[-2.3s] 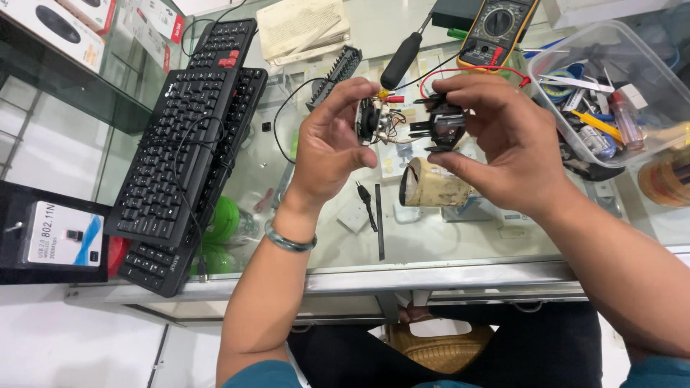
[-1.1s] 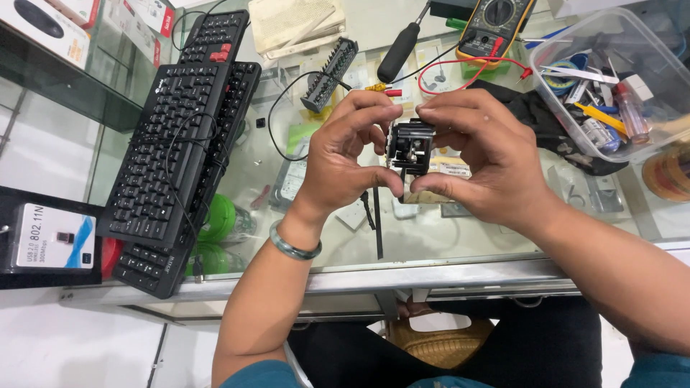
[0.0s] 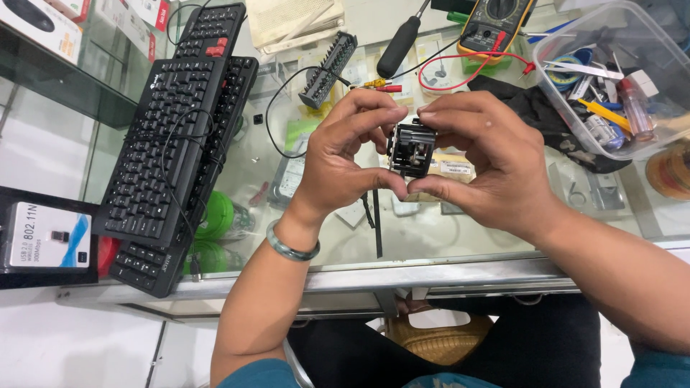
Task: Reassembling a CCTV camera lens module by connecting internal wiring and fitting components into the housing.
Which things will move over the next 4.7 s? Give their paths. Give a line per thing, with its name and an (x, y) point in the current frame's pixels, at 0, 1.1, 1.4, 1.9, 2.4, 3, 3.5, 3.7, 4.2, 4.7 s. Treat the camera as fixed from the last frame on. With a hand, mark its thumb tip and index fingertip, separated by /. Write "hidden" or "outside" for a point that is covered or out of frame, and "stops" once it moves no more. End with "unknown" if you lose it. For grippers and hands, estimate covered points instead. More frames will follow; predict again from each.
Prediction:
black camera lens module with LED ring: (411, 150) (410, 162) (410, 162) (407, 166) (408, 166) (407, 166) (406, 160) (404, 143) (412, 140) (415, 143)
left hand: (406, 193)/(400, 114) (405, 202)/(402, 128) (405, 199)/(399, 127) (403, 207)/(395, 132) (404, 204)/(397, 135) (403, 207)/(396, 140) (401, 196)/(397, 140) (403, 180)/(392, 120) (427, 168)/(405, 110) (432, 172)/(385, 108)
right hand: (414, 190)/(426, 120) (409, 198)/(430, 138) (405, 198)/(428, 136) (406, 209)/(428, 134) (407, 198)/(432, 139) (407, 196)/(427, 145) (407, 189)/(427, 142) (404, 170)/(419, 114) (434, 132)/(418, 105) (446, 134)/(423, 107)

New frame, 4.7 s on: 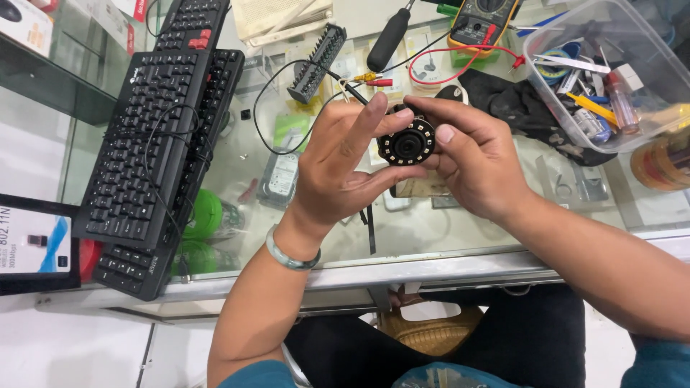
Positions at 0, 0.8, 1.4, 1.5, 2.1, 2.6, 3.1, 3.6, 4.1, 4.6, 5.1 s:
black camera lens module with LED ring: (406, 139) (411, 131) (408, 135) (410, 134) (410, 126) (413, 124) (413, 124) (421, 123) (430, 154) (434, 180) (428, 182)
left hand: (424, 168)/(378, 104) (427, 175)/(379, 83) (389, 131)/(382, 89) (390, 132)/(385, 95) (389, 125)/(394, 102) (388, 134)/(392, 102) (386, 129)/(408, 121) (416, 143)/(411, 108) (409, 187)/(420, 175) (392, 187)/(388, 184) (385, 206)/(392, 205)
right hand: (438, 129)/(414, 102) (446, 125)/(423, 100) (440, 132)/(421, 105) (442, 129)/(421, 104) (441, 122)/(425, 95) (443, 119)/(424, 96) (443, 124)/(430, 96) (456, 123)/(442, 92) (461, 182)/(460, 130) (474, 206)/(481, 175) (476, 189)/(471, 173)

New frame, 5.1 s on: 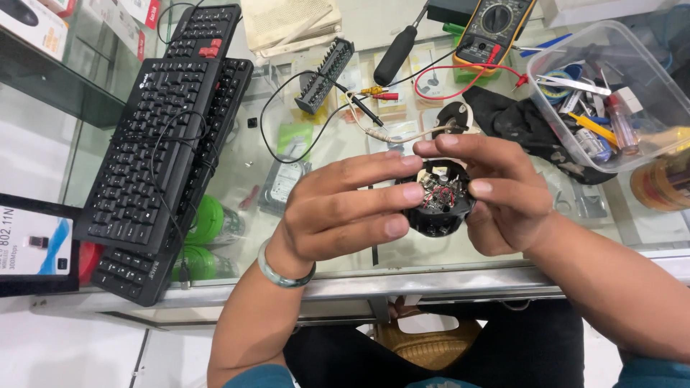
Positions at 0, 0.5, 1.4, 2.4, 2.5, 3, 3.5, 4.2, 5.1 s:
black camera lens module with LED ring: (437, 197) (437, 210) (428, 166) (420, 144) (421, 144) (409, 141) (414, 136) (420, 143) (423, 141)
left hand: (394, 219)/(402, 219) (398, 265)/(415, 276) (405, 195)/(382, 133) (391, 154)/(396, 135) (392, 157)/(392, 138) (386, 143)/(388, 117) (410, 157)/(421, 129) (413, 162)/(427, 137) (418, 162)/(407, 136)
right hand: (483, 205)/(479, 190) (479, 211)/(451, 177) (454, 192)/(455, 128) (443, 164)/(440, 139) (443, 163)/(440, 138) (430, 162)/(435, 145) (434, 157)/(437, 135) (448, 144)/(442, 140) (451, 146)/(438, 131)

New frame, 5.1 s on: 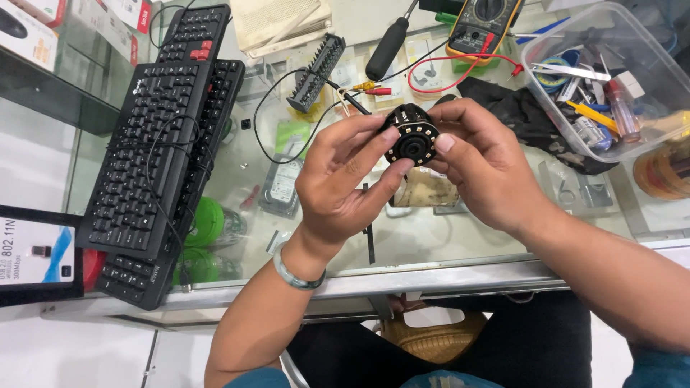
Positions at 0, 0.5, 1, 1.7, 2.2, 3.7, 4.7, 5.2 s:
black camera lens module with LED ring: (411, 136) (409, 136) (407, 141) (406, 143) (405, 144) (400, 152) (405, 165) (400, 158)
left hand: (405, 158)/(391, 132) (403, 156)/(392, 125) (402, 155)/(392, 126) (404, 156)/(394, 126) (399, 150)/(402, 128) (406, 188)/(397, 127) (389, 151)/(401, 141) (383, 144)/(410, 125)
right hand: (440, 140)/(427, 125) (440, 136)/(433, 125) (442, 130)/(436, 136) (431, 130)/(433, 147) (426, 130)/(434, 147) (426, 146)/(431, 180) (416, 147)/(445, 173) (412, 144)/(432, 160)

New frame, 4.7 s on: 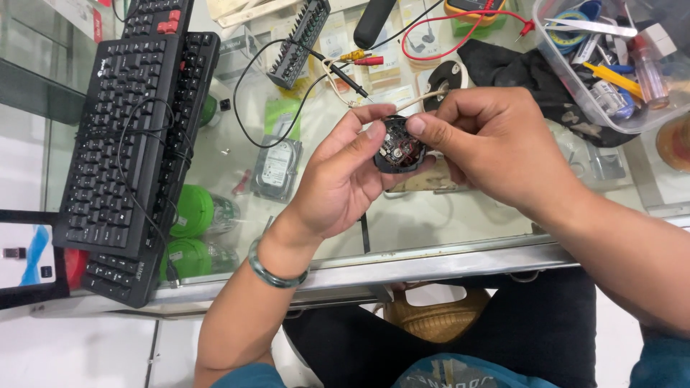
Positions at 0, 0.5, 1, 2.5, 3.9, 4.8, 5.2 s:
black camera lens module with LED ring: (398, 144) (392, 137) (382, 128) (395, 139) (326, 103) (274, 84) (193, 68)
cream cylindrical CCTV camera housing: (423, 177) (423, 177) (423, 177) (423, 177) (420, 170) (443, 166) (443, 166)
left hand: (378, 129)/(392, 116) (371, 121)/(402, 97) (365, 122)/(391, 84) (380, 137)/(410, 97) (296, 109)/(336, 49) (246, 82)/(266, 46) (159, 68)/(150, 36)
right hand: (409, 123)/(443, 152) (405, 119)/(429, 136) (415, 130)/(400, 90) (442, 135)/(434, 80) (400, 218)/(413, 150) (363, 219)/(354, 213) (462, 12)/(459, 27)

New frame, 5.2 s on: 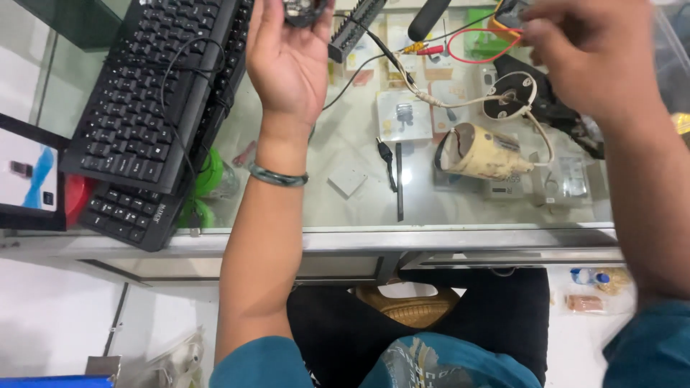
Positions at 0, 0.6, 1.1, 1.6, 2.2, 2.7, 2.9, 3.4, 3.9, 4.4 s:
black camera lens module with LED ring: (302, 9) (367, 36) (399, 53) (396, 44) (396, 51) (391, 49) (394, 54) (401, 60) (400, 54) (406, 58)
left hand: (271, 0)/outside (347, 21)/(363, 13) (385, 38)/(401, 25) (379, 29)/(397, 16) (383, 34)/(393, 26) (376, 34)/(387, 25) (379, 39)/(388, 30) (388, 43)/(396, 29) (386, 39)/(393, 26) (394, 42)/(402, 28)
right hand: (531, 21)/(528, 32) outside/(684, 2) (594, 70)/(592, 48) outside/(655, 32) (625, 56)/(626, 54) unknown

